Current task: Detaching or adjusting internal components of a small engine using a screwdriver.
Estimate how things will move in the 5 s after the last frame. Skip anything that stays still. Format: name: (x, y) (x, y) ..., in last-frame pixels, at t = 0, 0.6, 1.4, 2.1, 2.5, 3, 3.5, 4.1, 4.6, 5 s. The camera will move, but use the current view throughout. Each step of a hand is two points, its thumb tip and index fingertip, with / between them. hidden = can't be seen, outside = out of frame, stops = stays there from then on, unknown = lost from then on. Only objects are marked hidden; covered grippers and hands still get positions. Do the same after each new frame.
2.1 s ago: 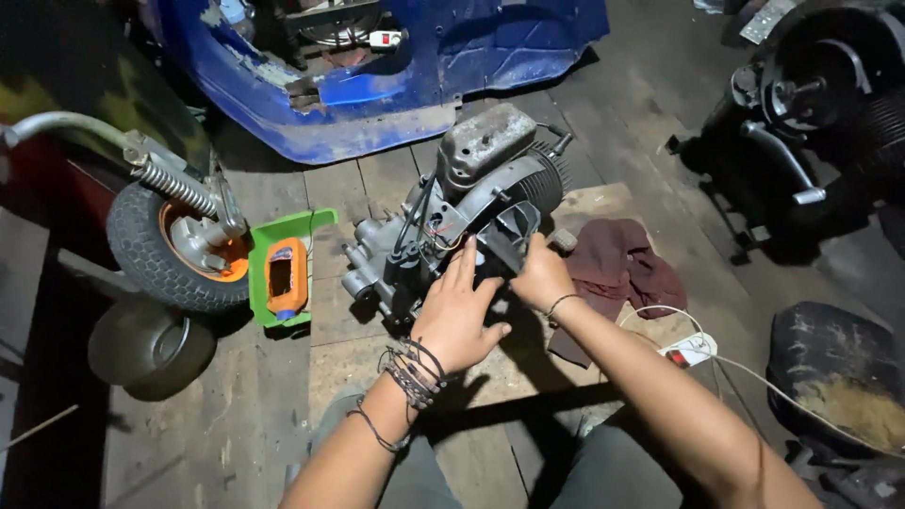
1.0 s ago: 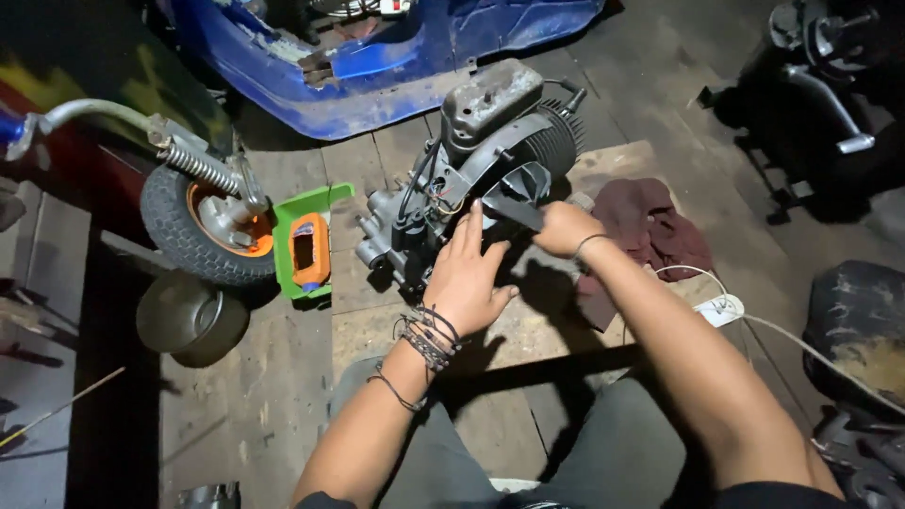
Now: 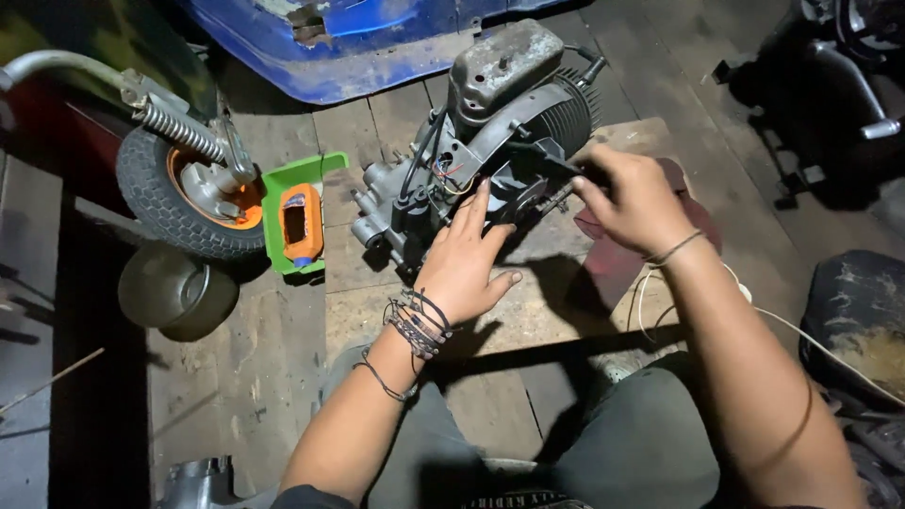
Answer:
flat dark gray hand tool: (557, 164) (541, 185) (534, 189) (554, 191) (543, 187) (546, 186) (544, 184) (532, 184) (551, 187) (534, 197)
left hand: (514, 277)/(508, 229) (513, 277)/(508, 227) (516, 278)/(511, 229) (507, 266)/(498, 190) (498, 274)/(482, 207) (509, 279)/(488, 206) (513, 278)/(490, 203) (513, 278)/(491, 206) (511, 284)/(490, 210) (513, 288)/(497, 215)
right hand: (575, 186)/(587, 178) (574, 196)/(557, 183) (538, 211)/(552, 199) (572, 212)/(574, 193) (576, 204)/(566, 189) (584, 192)/(573, 183) (578, 200)/(572, 188) (567, 205)/(562, 195) (579, 212)/(575, 190) (576, 199)/(558, 195)

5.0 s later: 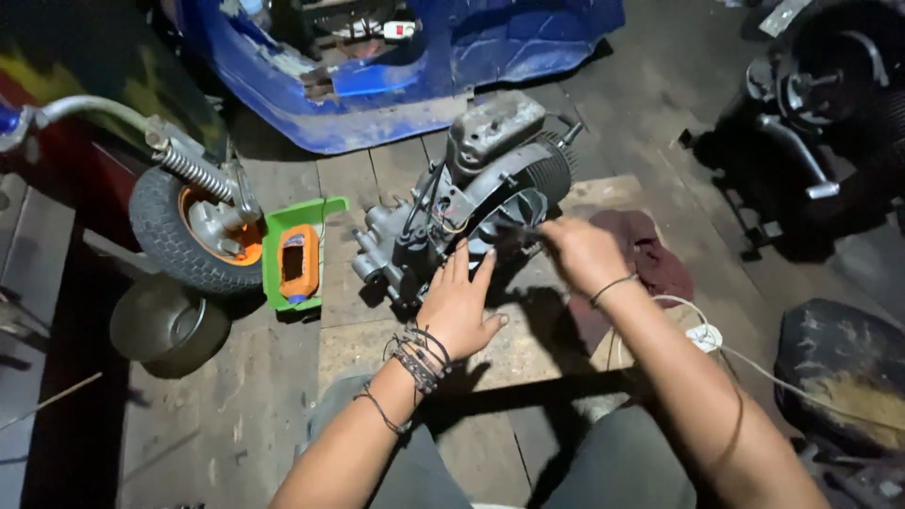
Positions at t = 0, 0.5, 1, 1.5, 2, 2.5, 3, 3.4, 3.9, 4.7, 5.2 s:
flat dark gray hand tool: (522, 236) (501, 223) (512, 228) (534, 221) (536, 224) (516, 227) (506, 235) (513, 236) (534, 239) (549, 221) (550, 213)
left hand: (504, 319)/(488, 251) (507, 314)/(489, 251) (505, 316)/(491, 252) (505, 315)/(492, 251) (505, 316)/(492, 251) (503, 316)/(491, 254) (508, 321)/(493, 252) (506, 313)/(498, 261) (501, 309)/(499, 269) (512, 315)/(513, 258) (505, 308)/(500, 262)
right hand: (560, 238)/(544, 234) (524, 234)/(525, 232) (544, 227)/(541, 229) (552, 242)/(567, 236) (552, 219)/(579, 253) (534, 237)/(549, 230) (510, 246)/(529, 255) (510, 248)/(516, 263) (533, 251)/(546, 245) (568, 232)/(579, 255) (575, 223)/(587, 256)

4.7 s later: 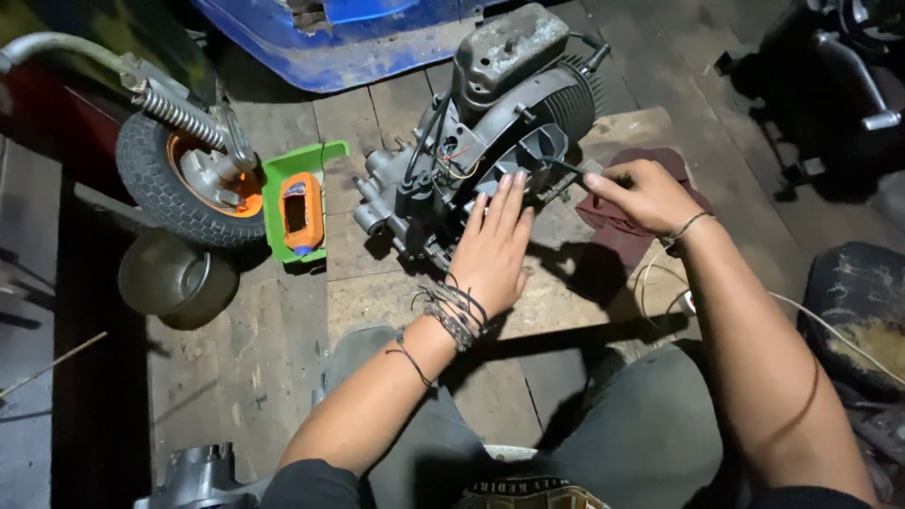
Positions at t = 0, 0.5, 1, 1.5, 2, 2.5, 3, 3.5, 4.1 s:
flat dark gray hand tool: (568, 167) (570, 158) (538, 178) (531, 198) (495, 203) (510, 195) (521, 201) (541, 194) (499, 194)
left hand: (526, 270)/(529, 208) (519, 263)/(514, 213) (514, 275)/(497, 232) (516, 300)/(500, 249) (516, 287)/(499, 239) (516, 286)/(503, 227) (491, 249)/(476, 199) (441, 214)/(443, 199) (461, 206)/(443, 186)
right hand: (590, 178)/(600, 204) (597, 168)/(609, 205) (560, 175)/(572, 211) (541, 204)/(570, 201) (507, 216)/(536, 209) (523, 207)/(554, 199) (532, 219)/(562, 201) (549, 211)/(581, 200) (513, 210)/(538, 204)

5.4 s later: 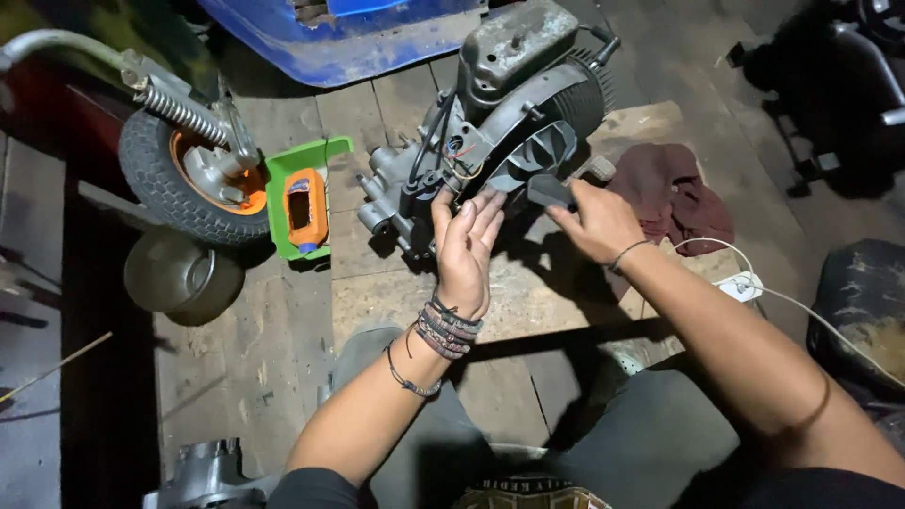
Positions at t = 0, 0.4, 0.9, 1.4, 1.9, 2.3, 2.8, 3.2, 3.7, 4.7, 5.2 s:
flat dark gray hand tool: (552, 192) (564, 176) (520, 175) (533, 182) (557, 189) (540, 169) (541, 163) (566, 161) (566, 164) (548, 173) (578, 151)
left hand: (468, 201)/(457, 176) (468, 200)/(458, 179) (474, 206)/(458, 183) (505, 224)/(470, 175) (514, 211)/(486, 182) (523, 217)/(492, 183) (510, 221)/(469, 186) (527, 223)/(478, 179) (515, 211)/(496, 170) (536, 237)/(498, 179) (548, 258)/(530, 194)
right hand: (553, 214)/(577, 205) (570, 188)/(597, 203) (528, 194)/(555, 203) (538, 203)/(555, 194) (564, 209)/(587, 197) (555, 189)/(562, 209) (560, 171)/(583, 195) (585, 151)/(617, 190) (590, 164)/(608, 190) (566, 168)/(582, 213) (586, 171)/(610, 177)

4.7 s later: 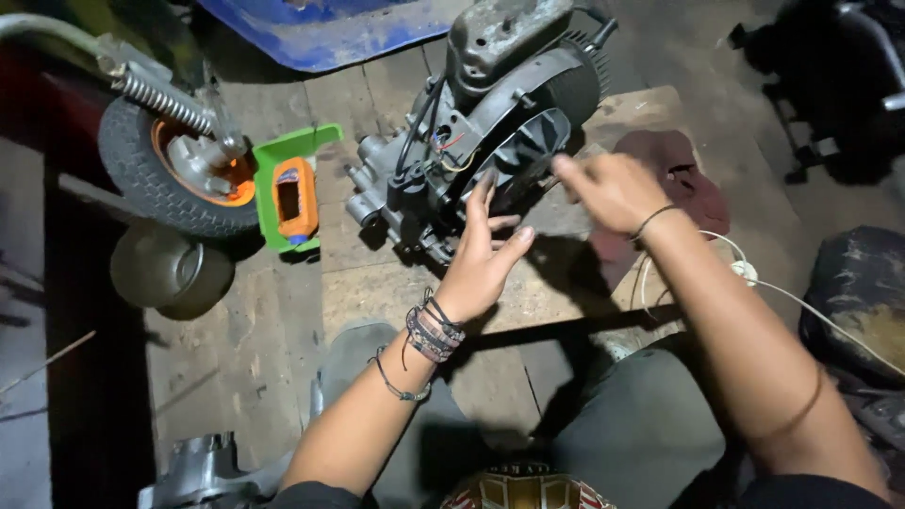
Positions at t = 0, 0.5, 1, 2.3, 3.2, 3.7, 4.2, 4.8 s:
flat dark gray hand tool: (542, 164) (572, 141) (528, 145) (556, 152) (552, 154) (555, 156) (544, 162) (559, 162)
left hand: (528, 232)/(489, 172) (541, 253)/(522, 188) (539, 273)/(528, 218) (532, 250)/(523, 204) (533, 271)/(523, 218) (533, 270)/(522, 220) (533, 273)/(519, 221) (531, 276)/(517, 226)
right hand: (560, 159)/(576, 204) (580, 162)/(605, 168) (560, 157)/(558, 149) (576, 190)/(588, 177) (561, 182)/(556, 180) (569, 177)/(570, 188) (563, 179)/(557, 175) (564, 185)/(565, 196)

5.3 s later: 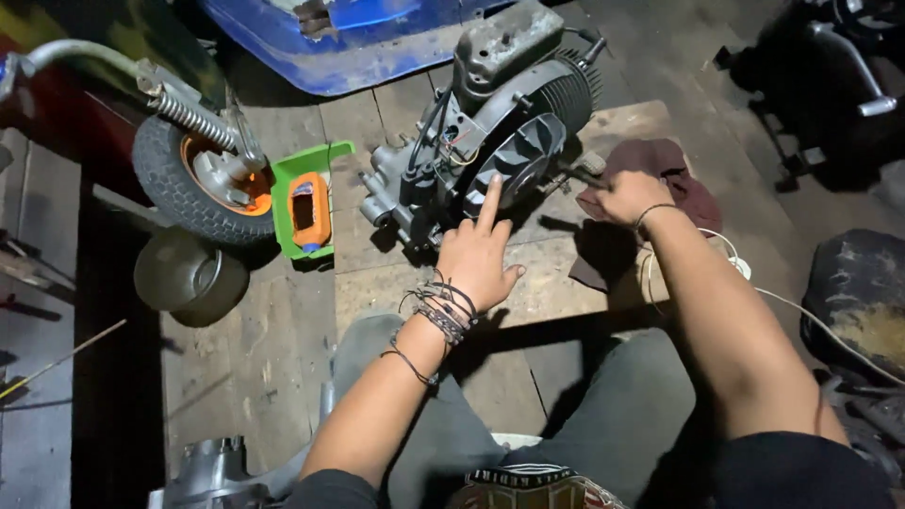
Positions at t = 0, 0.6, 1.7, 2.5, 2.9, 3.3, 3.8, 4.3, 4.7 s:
flat dark gray hand tool: (584, 177) (582, 169) (556, 166) (522, 174) (525, 173) (510, 171) (533, 153) (561, 162) (563, 158)
left hand: (518, 272)/(504, 224) (510, 283)/(490, 245) (473, 204)/(484, 180) (480, 211)/(499, 189) (477, 208)/(494, 187) (471, 205)/(491, 185) (470, 196)/(489, 177) (470, 193)/(490, 176) (484, 186)/(484, 179)
right hand: (599, 195)/(612, 200) (598, 190)/(601, 188) (590, 176)/(585, 161) (567, 187)/(555, 168) (574, 177)/(560, 169) (552, 187)/(541, 173) (557, 180)/(554, 157) (580, 194)/(580, 159) (583, 191)/(586, 155)

